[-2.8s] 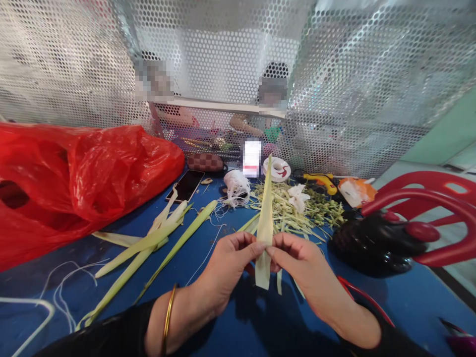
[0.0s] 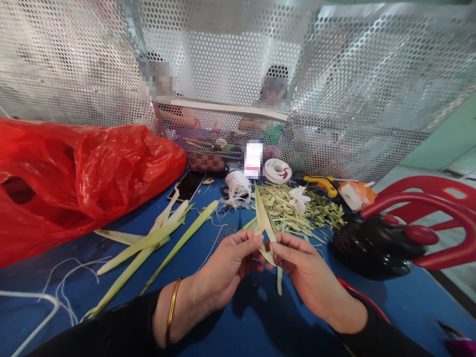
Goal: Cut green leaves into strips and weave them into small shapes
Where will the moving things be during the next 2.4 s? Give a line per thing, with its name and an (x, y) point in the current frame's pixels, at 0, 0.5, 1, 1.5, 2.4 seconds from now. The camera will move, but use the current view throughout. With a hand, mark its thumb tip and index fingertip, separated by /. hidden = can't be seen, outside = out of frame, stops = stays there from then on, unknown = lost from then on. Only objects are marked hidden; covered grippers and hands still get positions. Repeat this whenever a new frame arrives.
pale green tapered leaf: (263, 225) (261, 227) (266, 230) (265, 225) (274, 232)
left hand: (266, 236)/(262, 250) (265, 234)/(258, 243) (269, 238)/(262, 250) (265, 237)/(261, 240) (274, 248)/(265, 267)

